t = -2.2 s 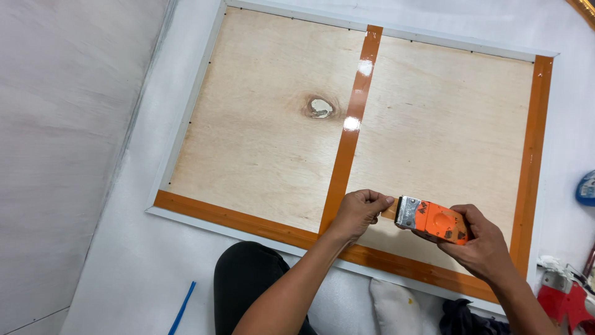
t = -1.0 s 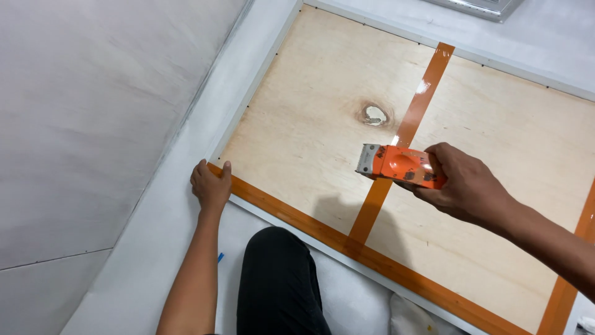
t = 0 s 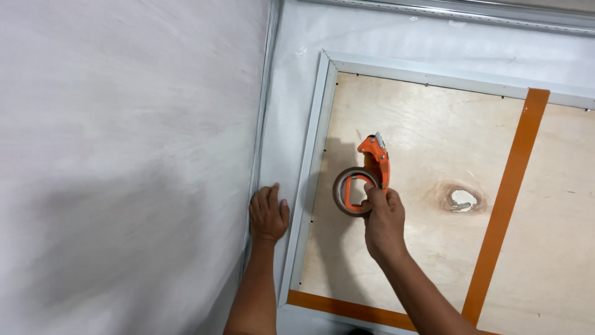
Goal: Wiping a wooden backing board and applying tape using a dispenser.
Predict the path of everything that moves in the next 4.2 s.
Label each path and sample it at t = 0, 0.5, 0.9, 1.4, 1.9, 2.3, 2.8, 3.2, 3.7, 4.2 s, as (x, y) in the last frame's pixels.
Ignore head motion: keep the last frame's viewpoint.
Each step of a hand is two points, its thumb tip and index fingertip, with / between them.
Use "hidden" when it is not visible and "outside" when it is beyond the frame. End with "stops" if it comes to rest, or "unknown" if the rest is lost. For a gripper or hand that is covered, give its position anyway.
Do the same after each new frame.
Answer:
orange tape dispenser with brown tape: (367, 174) (352, 181) (337, 174) (339, 192) (320, 202) (321, 214) (319, 231) (318, 234) (319, 227) (322, 192)
left hand: (285, 201)/(278, 183) (289, 202)/(276, 183) (291, 206)/(275, 189) (285, 206)/(275, 196) (284, 219)/(280, 212) (289, 219)/(290, 217) (307, 207)/(295, 207) (319, 196)/(317, 187) (319, 139)/(316, 133) (320, 109)/(332, 83)
right hand: (365, 186)/(369, 192) (350, 191)/(358, 195) (332, 184)/(344, 190) (333, 203)/(346, 206) (313, 214)/(329, 212) (315, 234)/(330, 228) (312, 251)/(329, 244) (304, 247)/(330, 244) (301, 240)/(327, 240) (306, 205)/(329, 204)

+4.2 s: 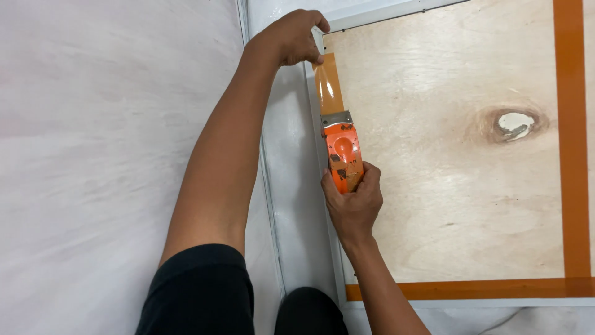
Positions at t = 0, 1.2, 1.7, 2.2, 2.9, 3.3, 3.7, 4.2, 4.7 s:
orange tape dispenser with brown tape: (343, 153) (337, 110) (335, 110) (335, 108) (335, 110) (335, 112) (332, 112) stops
left hand: (318, 62)/(325, 30) (323, 25)/(321, 25) (322, 29)/(320, 15) (320, 29)/(319, 31) (319, 31)/(318, 32) (314, 30)/(309, 35) (331, 34)/(307, 34) (331, 32)/(308, 37) (317, 42)/(307, 41)
right hand: (328, 172)/(355, 165) (324, 126)/(341, 99) (324, 126)/(339, 100) (323, 124)/(339, 100) (324, 125)/(338, 99) (325, 127)/(339, 101) (322, 130)/(334, 100) (323, 134)/(336, 102) (321, 137)/(333, 106)

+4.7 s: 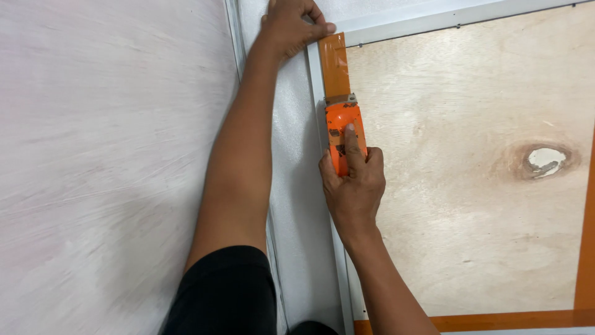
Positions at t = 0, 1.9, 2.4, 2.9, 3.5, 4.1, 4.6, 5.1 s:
orange tape dispenser with brown tape: (345, 133) (348, 113) (350, 242) (349, 300) (346, 298) (350, 294) (351, 289) (349, 300)
left hand: (335, 32)/(323, 29) (344, 63)/(332, 75) unknown
right hand: (330, 155)/(350, 124) (330, 135)/(349, 104) (335, 269)/(349, 236) (335, 327)/(347, 297) (332, 325)/(345, 292) (337, 321)/(350, 287) (339, 315)/(352, 282) (338, 326)/(349, 294)

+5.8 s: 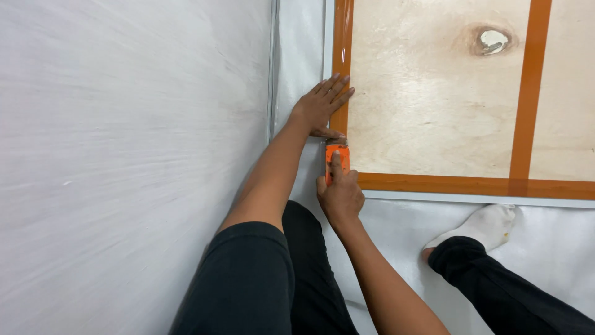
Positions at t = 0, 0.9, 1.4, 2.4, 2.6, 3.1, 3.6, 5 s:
orange tape dispenser with brown tape: (337, 161) (339, 152) (336, 196) (335, 201) (334, 201) (333, 200) (331, 198) (333, 192)
left hand: (346, 138)/(352, 91) (350, 128)/(355, 80) (348, 125)/(352, 80) (348, 127)/(351, 77) (347, 127)/(350, 76) (346, 128)/(352, 77) (341, 174)/(342, 114) (337, 177)/(343, 113)
right hand: (325, 177)/(335, 154) (328, 170)/(341, 144) (327, 216)/(340, 187) (324, 221)/(337, 193) (323, 221)/(337, 192) (318, 219)/(335, 191) (320, 216)/(331, 189) (323, 203)/(332, 184)

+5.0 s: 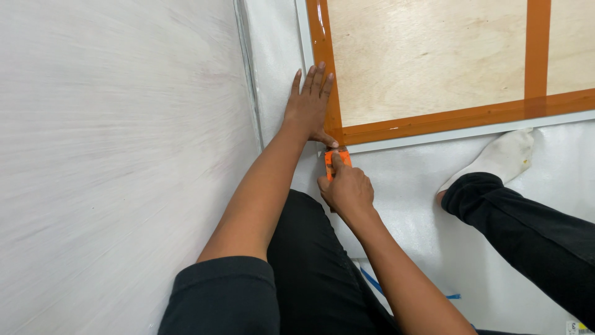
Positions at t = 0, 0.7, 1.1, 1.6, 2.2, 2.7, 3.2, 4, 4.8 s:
orange tape dispenser with brown tape: (337, 165) (336, 173) (407, 139) (401, 69) stops
dark navy cloth: hidden hidden hidden hidden outside (577, 50) outside (316, 115) (323, 78)
left hand: (338, 148)/(331, 75) (329, 146)/(332, 77) (340, 150)/(331, 78) (338, 154)/(327, 82) (318, 150)/(293, 101) (331, 137)/(290, 76) (332, 144)/(291, 87) (307, 139)/(293, 96) (330, 145)/(294, 87)
right hand: (329, 179)/(335, 157) (321, 165)/(332, 155) (398, 138)/(404, 124) (413, 76)/(415, 50) (557, 74)/(583, 57) unknown

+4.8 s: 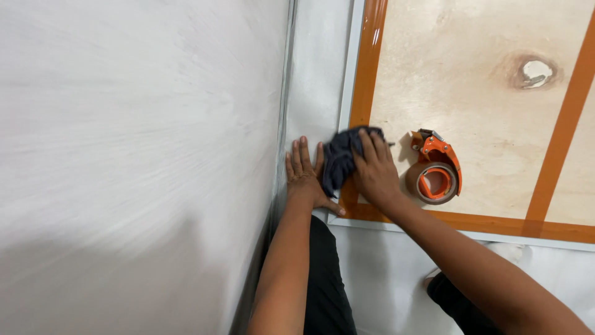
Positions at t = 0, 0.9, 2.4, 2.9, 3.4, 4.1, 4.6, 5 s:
dark navy cloth: (348, 155) outside outside outside outside outside (358, 3) (350, 125)
left hand: (340, 210)/(318, 142) (357, 78)/(320, 36) (367, 76)/(332, 34) (365, 74)/(329, 30) (362, 72)/(325, 30) (356, 67)/(322, 27) (330, 64)/(322, 43) (341, 76)/(322, 54)
right hand: (356, 161)/(353, 145) outside outside outside outside outside (362, 22)/outside (349, 140)/(345, 122)

